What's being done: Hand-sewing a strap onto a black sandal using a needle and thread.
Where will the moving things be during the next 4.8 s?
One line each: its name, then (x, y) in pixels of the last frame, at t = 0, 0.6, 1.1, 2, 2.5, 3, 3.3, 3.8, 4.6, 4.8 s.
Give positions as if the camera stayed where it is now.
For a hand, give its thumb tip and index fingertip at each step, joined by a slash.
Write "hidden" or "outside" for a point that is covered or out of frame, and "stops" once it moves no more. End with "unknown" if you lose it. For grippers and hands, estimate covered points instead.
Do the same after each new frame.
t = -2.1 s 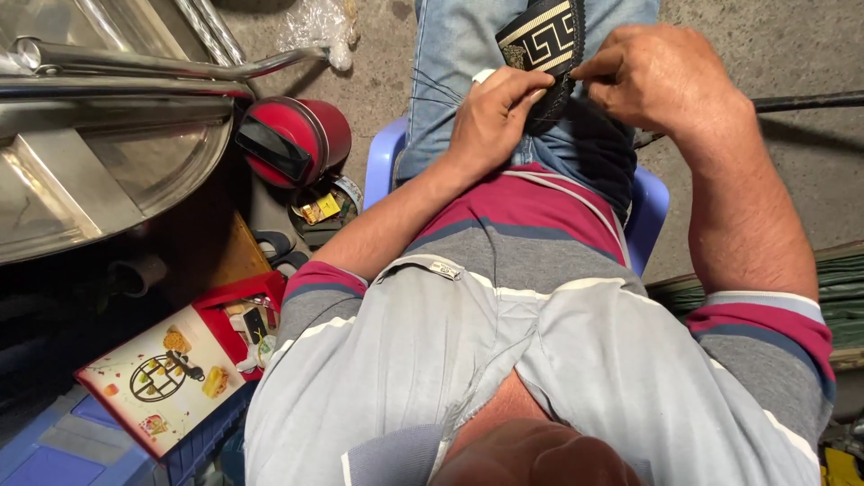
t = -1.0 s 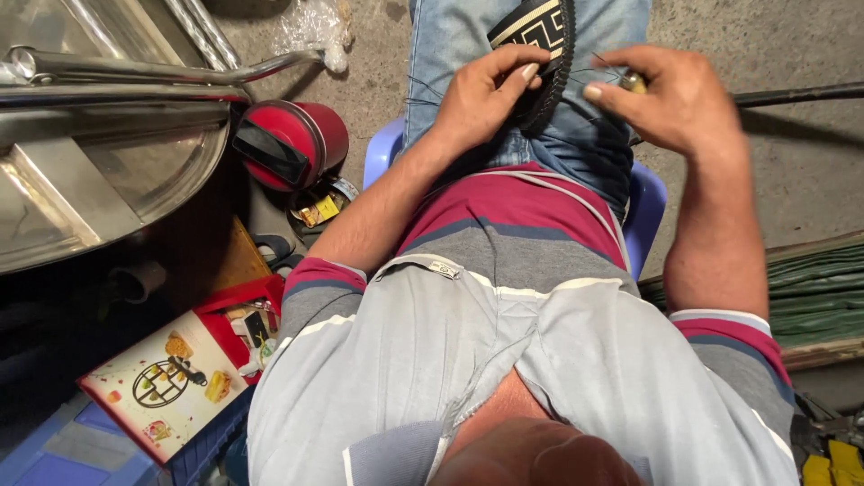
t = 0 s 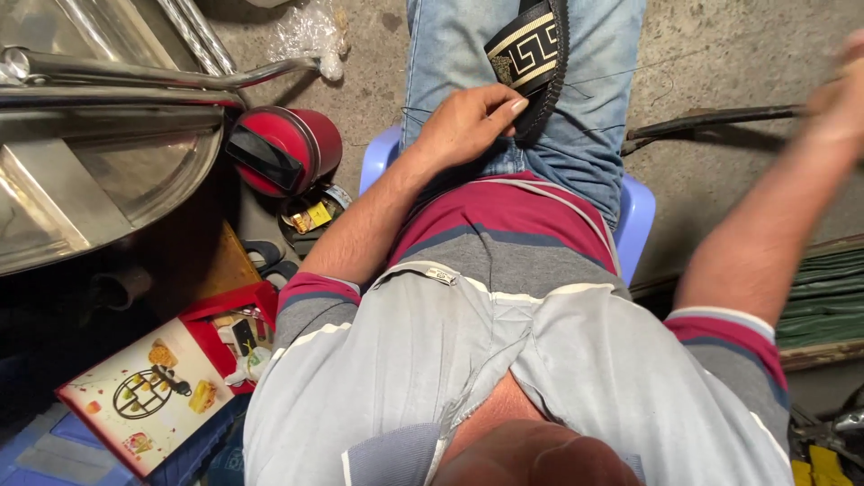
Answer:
brass-handled sewing awl: hidden (607, 83) (613, 92) (565, 78) (564, 84) (564, 90) (559, 89) hidden hidden hidden
thin black thread: hidden hidden (488, 240) (424, 69) (434, 100) (431, 105) stops
left hand: (522, 103)/(523, 117) (520, 104)/(535, 95) (527, 103)/(528, 97) (532, 99)/(525, 73) (553, 111)/(555, 94) (549, 116)/(555, 99) (548, 115)/(553, 98) (534, 135)/(533, 126) (536, 102)/(515, 98) (545, 98)/(528, 100)
right hand: (842, 16)/(807, 47) (575, 88)/(572, 88) (580, 96)/(588, 101) (599, 94)/(572, 75) (584, 101)/(579, 91) (589, 91)/(569, 83) (578, 85)/(566, 81) (575, 88)/(570, 78) (585, 73)/(576, 69) (588, 75)/(578, 78)

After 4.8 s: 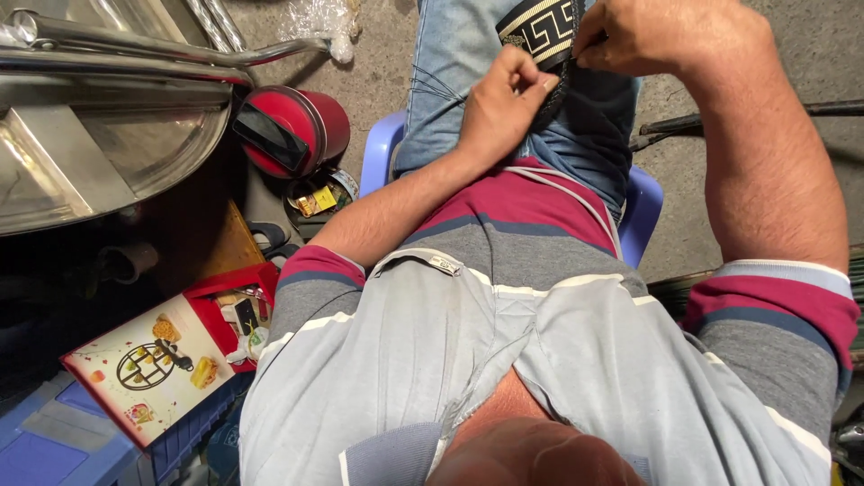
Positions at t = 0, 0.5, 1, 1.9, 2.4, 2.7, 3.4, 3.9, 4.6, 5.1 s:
black sandal with gold patterned strap: (547, 35) (563, 36) (549, 35) (546, 41) (560, 30) (555, 28) (546, 34) (538, 46) (545, 36) outside
brass-handled sewing awl: hidden hidden (647, 52) (620, 63) (607, 68) (594, 78) (612, 69) (606, 77) outside outside
thin black thread: (436, 90) (618, 50) (434, 88) hidden hidden hidden hidden hidden hidden hidden
left hand: (552, 83)/(535, 83) (563, 52)/(579, 32) (545, 106)/(536, 84) (527, 88)/(536, 88) (538, 143)/(552, 152) (513, 94)/(534, 109) (539, 78)/(530, 69) (526, 114)/(528, 104) (460, 89)/(466, 104) outside/(304, 4)
right hand: (597, 59)/(588, 63) (693, 68)/(662, 39) (611, 46)/(625, 60) (681, 18)/(687, 7) (588, 67)/(589, 61) (582, 86)/(588, 67) (578, 75)/(576, 65) (574, 80)/(571, 77) outside outside

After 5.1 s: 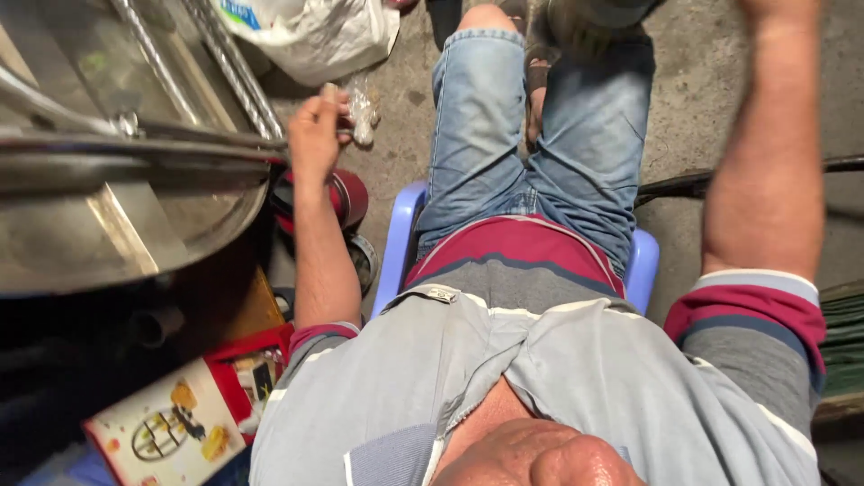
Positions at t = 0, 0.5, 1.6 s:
black sandal with gold patterned strap: (594, 20) hidden (603, 127)
brass-handled sewing awl: (684, 39) (768, 42) hidden
left hand: (331, 91)/(348, 102) (352, 114)/(361, 118) (583, 178)/(592, 141)
right hand: outside outside (636, 71)/(667, 93)

